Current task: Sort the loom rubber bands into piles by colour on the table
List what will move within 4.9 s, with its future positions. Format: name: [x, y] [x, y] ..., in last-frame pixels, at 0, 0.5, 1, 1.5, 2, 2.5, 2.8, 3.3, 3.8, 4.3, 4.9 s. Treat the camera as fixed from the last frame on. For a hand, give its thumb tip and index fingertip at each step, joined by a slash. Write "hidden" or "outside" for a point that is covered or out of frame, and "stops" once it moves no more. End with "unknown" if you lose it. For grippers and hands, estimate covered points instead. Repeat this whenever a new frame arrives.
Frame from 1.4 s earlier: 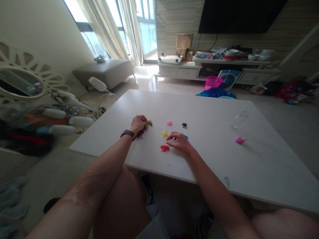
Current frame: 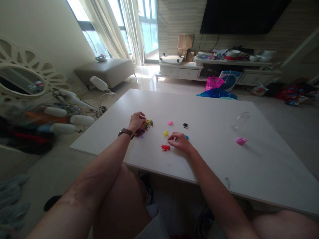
left hand: [145, 120]/[146, 118] [147, 124]/[148, 122] [146, 124]/[148, 122] [146, 125]/[148, 123] [147, 125]/[148, 122] [146, 123]/[147, 119] [150, 124]/[149, 120] [169, 132]/[169, 128] [169, 131]/[169, 128] [169, 131]/[169, 130] [170, 133]/[170, 132]
right hand: [169, 142]/[168, 142] [169, 142]/[168, 142] [169, 142]/[168, 142] [169, 142]/[168, 142] [169, 142]/[168, 143] [169, 142]/[168, 143] [169, 141]/[168, 142] [171, 134]/[170, 133] [172, 133]/[172, 134] [174, 132]/[174, 134] [174, 132]/[174, 134]

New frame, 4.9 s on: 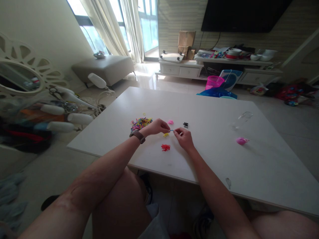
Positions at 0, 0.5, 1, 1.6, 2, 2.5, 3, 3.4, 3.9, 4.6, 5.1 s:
blue loom band: [172, 131] [172, 131] [172, 129] [188, 128] [187, 133] hidden hidden hidden hidden hidden hidden
black loom band: hidden hidden hidden hidden hidden [169, 131] [173, 133] [173, 133] [189, 126] hidden hidden
red loom band: hidden hidden hidden hidden hidden hidden hidden hidden [169, 134] [169, 140] [166, 143]
left hand: [171, 132]/[170, 132] [170, 132]/[169, 132] [167, 129]/[167, 129] [169, 131]/[170, 129] [168, 131]/[168, 129] [171, 132]/[170, 128] [175, 135]/[175, 129] [175, 136]/[176, 130] [171, 135]/[172, 130] [167, 141]/[170, 138] [162, 132]/[163, 132]
right hand: [174, 131]/[174, 134] [173, 132]/[174, 134] [176, 131]/[176, 133] [189, 127]/[188, 128] [188, 133]/[188, 134] [185, 131]/[184, 131] [173, 134]/[173, 132] [174, 134]/[173, 134] [190, 126]/[190, 126] stops

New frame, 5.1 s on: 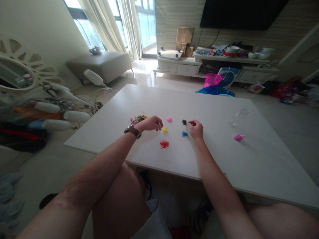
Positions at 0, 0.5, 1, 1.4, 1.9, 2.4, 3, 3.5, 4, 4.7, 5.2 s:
left hand: [161, 130]/[162, 129] [147, 124]/[147, 123] [147, 125]/[149, 125] [146, 122]/[146, 122] [148, 120]/[149, 120] [148, 123]/[148, 122] [148, 124]/[149, 124] [146, 121]/[146, 121] stops

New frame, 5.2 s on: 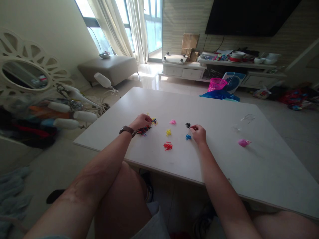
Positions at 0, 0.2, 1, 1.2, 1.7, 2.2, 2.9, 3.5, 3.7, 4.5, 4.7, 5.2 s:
dark loom band: hidden hidden hidden [154, 124] [175, 130] [176, 131] [188, 126] hidden hidden hidden hidden hidden
left hand: [152, 124]/[152, 123] [152, 124]/[152, 123] [152, 123]/[151, 123] [155, 124]/[154, 124] [173, 132]/[174, 132] [174, 131]/[174, 132] [166, 130]/[167, 131] [165, 127]/[165, 128] [159, 121]/[159, 122] [154, 126]/[157, 124] [154, 126]/[155, 125] [153, 122]/[152, 122]
right hand: [192, 129]/[191, 129] [192, 129]/[191, 129] [192, 128]/[191, 129] [193, 127]/[191, 128] [177, 132]/[176, 131] [177, 131]/[176, 131] [188, 127]/[188, 127] [189, 133]/[189, 134] [189, 133]/[189, 135] [190, 130]/[190, 131] stops

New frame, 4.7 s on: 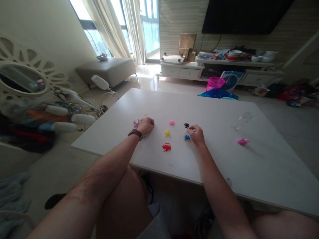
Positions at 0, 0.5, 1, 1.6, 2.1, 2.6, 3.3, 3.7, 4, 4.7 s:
yellow loom band: hidden [165, 120] [165, 120] [164, 122] [166, 131] hidden hidden hidden hidden hidden
left hand: [153, 127]/[154, 125] [152, 123]/[151, 123] [153, 123]/[152, 122] [162, 126]/[164, 123] [165, 132]/[166, 130] [154, 122]/[156, 120] [149, 129]/[149, 128] [149, 126]/[149, 125] [150, 128]/[152, 126] [148, 132]/[150, 131]

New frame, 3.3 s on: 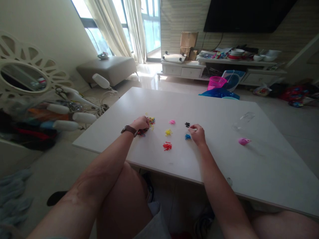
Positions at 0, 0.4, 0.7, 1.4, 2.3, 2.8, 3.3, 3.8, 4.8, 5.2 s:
blue loom band: hidden hidden hidden hidden hidden hidden [164, 133] [171, 135] [174, 134] [174, 134]
left hand: [149, 128]/[150, 127] [149, 125]/[150, 124] [151, 127]/[152, 125] [149, 131]/[151, 130] [143, 137]/[145, 135] [143, 135]/[145, 134] [164, 134]/[164, 133] [170, 135]/[171, 134] [172, 133]/[172, 133] [173, 134]/[173, 133]
right hand: [190, 129]/[189, 130] [190, 129]/[189, 130] [190, 129]/[189, 130] [190, 129]/[189, 129] [190, 129]/[189, 130] [190, 128]/[189, 130] [182, 130]/[182, 131] [172, 138]/[171, 135] [176, 135]/[176, 133] [175, 134]/[175, 135]

